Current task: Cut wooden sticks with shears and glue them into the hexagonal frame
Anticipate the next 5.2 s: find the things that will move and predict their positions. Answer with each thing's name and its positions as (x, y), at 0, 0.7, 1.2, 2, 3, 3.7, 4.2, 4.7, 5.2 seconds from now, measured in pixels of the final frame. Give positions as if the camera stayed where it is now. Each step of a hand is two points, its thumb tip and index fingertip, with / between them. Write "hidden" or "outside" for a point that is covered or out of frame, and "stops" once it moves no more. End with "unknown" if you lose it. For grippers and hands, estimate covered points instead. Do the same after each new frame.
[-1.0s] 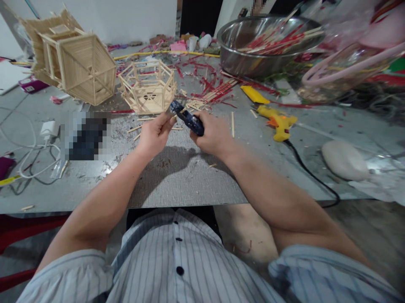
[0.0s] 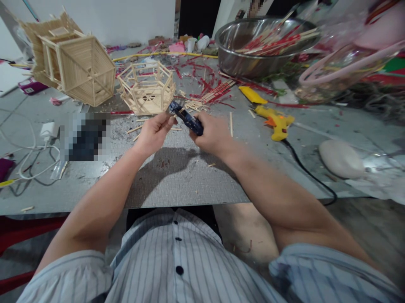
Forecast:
left hand: (177, 119)/(175, 127) (178, 117)/(175, 126) (176, 117)/(175, 130) (176, 118)/(172, 129) (178, 118)/(171, 131) (176, 120)/(172, 128) (175, 119)/(170, 130) (173, 119)/(169, 129) (175, 118)/(166, 132)
right hand: (192, 132)/(189, 123) (192, 132)/(187, 122) (191, 133)/(187, 124) (191, 134)/(187, 122) (191, 134)/(188, 128) (189, 134)/(188, 123) (190, 135)/(187, 129) (190, 134)/(186, 124) (190, 136)/(187, 132)

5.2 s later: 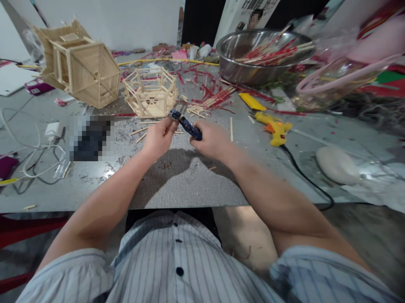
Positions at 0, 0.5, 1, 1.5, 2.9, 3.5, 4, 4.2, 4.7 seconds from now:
blue shears: (187, 125) (187, 124) (187, 123) (190, 122) (189, 125) (189, 125) (200, 112) (199, 116) (202, 125)
left hand: (179, 122)/(170, 134) (178, 123)/(174, 132) (179, 120)/(176, 128) (180, 122)/(175, 133) (184, 121)/(176, 134) (183, 121)/(178, 134) (178, 118)/(175, 130) (171, 122)/(173, 125) (172, 134)/(172, 135)
right hand: (192, 139)/(189, 135) (192, 139)/(188, 126) (192, 138)/(191, 129) (194, 138)/(187, 123) (193, 140)/(187, 126) (193, 139)/(188, 128) (198, 127)/(199, 118) (197, 128)/(204, 116) (194, 133)/(206, 118)

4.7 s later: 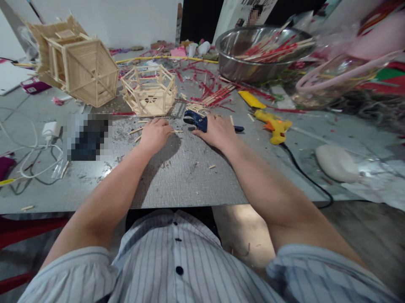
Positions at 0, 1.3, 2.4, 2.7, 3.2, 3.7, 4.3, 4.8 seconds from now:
short wooden sticks: hidden (169, 125) (181, 132) (181, 129) hidden hidden hidden hidden
thin wooden stick: (232, 121) (232, 121) (232, 121) (232, 121) (232, 121) (232, 121) (232, 121) (240, 131)
left hand: (172, 133)/(172, 134) (174, 133)/(176, 128) (186, 145)/(186, 147) (178, 135)/(176, 141) (147, 129)/(147, 131) (150, 126)/(153, 126) (154, 118)/(154, 122) (162, 125)/(161, 131)
right hand: (193, 131)/(206, 117) (180, 134)/(176, 128) (181, 135)/(179, 137) (183, 132)/(181, 130) (199, 121)/(196, 121) (219, 110)/(216, 110) (239, 109)/(238, 110) (231, 126)/(235, 126)

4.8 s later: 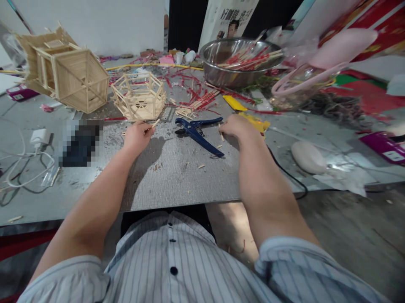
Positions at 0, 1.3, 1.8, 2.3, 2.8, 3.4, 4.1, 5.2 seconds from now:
thin wooden stick: (221, 133) (168, 134) (168, 134) (169, 132) (163, 131) (167, 130) (171, 135) (162, 130)
thin wooden stick: (155, 124) (167, 134) (166, 133) (168, 132) (162, 130) (145, 127) hidden (161, 130)
left hand: (153, 129)/(152, 136) (172, 135)/(176, 136) (171, 135)/(171, 137) (171, 140)/(168, 143) (168, 132)/(166, 134) (160, 127)/(156, 129) (166, 143)/(165, 147) (163, 144)/(163, 146)
right hand: (217, 128)/(221, 128) (164, 141)/(170, 141) (172, 143)/(168, 143) (173, 145)/(169, 147) (169, 143)/(172, 150) (173, 129)/(175, 133) (176, 130)/(178, 130) (172, 144)/(171, 144)

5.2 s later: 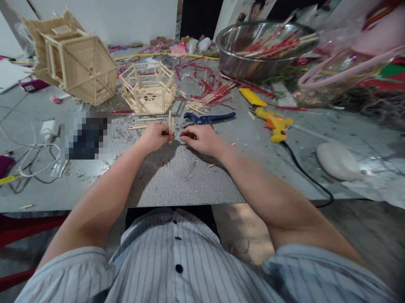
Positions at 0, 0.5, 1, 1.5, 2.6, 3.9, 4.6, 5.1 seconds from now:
blue shears: (203, 120) (203, 120) (203, 120) (203, 120) (202, 126) hidden (202, 107) (191, 96)
thin wooden stick: (171, 124) (180, 127) (181, 129) (182, 126) (176, 115) (181, 121) (189, 123) (180, 111)
thin wooden stick: (170, 124) (178, 128) (179, 129) (181, 126) (175, 115) (179, 121) (188, 123) (179, 111)
left hand: (171, 139)/(171, 141) (176, 143)/(172, 147) (179, 143)/(176, 148) (185, 140)/(181, 145) (171, 126)/(170, 134) (180, 129)/(179, 137) (182, 132)/(180, 141) (172, 121)/(172, 131)
right hand: (180, 139)/(179, 140) (176, 129)/(174, 134) (176, 134)/(175, 136) (178, 133)/(180, 136) (197, 121)/(204, 122) unknown

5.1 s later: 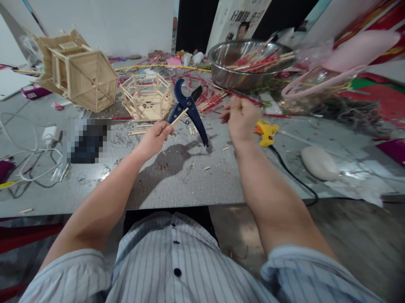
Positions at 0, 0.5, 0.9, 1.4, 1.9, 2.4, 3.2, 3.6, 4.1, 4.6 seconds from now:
blue shears: (187, 105) (179, 98) (185, 103) (176, 100) (177, 99) (169, 93) (158, 91) (150, 89) (154, 89) (171, 91)
thin wooden stick: (178, 119) (171, 113) (178, 118) (170, 113) (171, 113) (164, 108) (155, 104) (144, 100) (147, 100) (162, 104)
thin wooden stick: (177, 119) (170, 113) (177, 118) (169, 113) (170, 113) (162, 108) (154, 104) (142, 100) (146, 100) (160, 104)
left hand: (171, 127)/(170, 136) (164, 122)/(166, 132) (171, 127)/(171, 136) (164, 123)/(166, 132) (166, 121)/(167, 131) (161, 117)/(164, 128) (154, 110)/(157, 124) (143, 105)/(152, 118) (147, 106)/(155, 120) (160, 112)/(163, 126)
right hand: (230, 94)/(222, 110) (217, 96)/(224, 95) (193, 101)/(188, 105) (232, 89)/(223, 101) (175, 106)/(170, 117) (172, 134)/(176, 138) (196, 117)/(198, 124) (174, 136)/(172, 139) (162, 156)/(167, 162) (221, 103)/(220, 111)

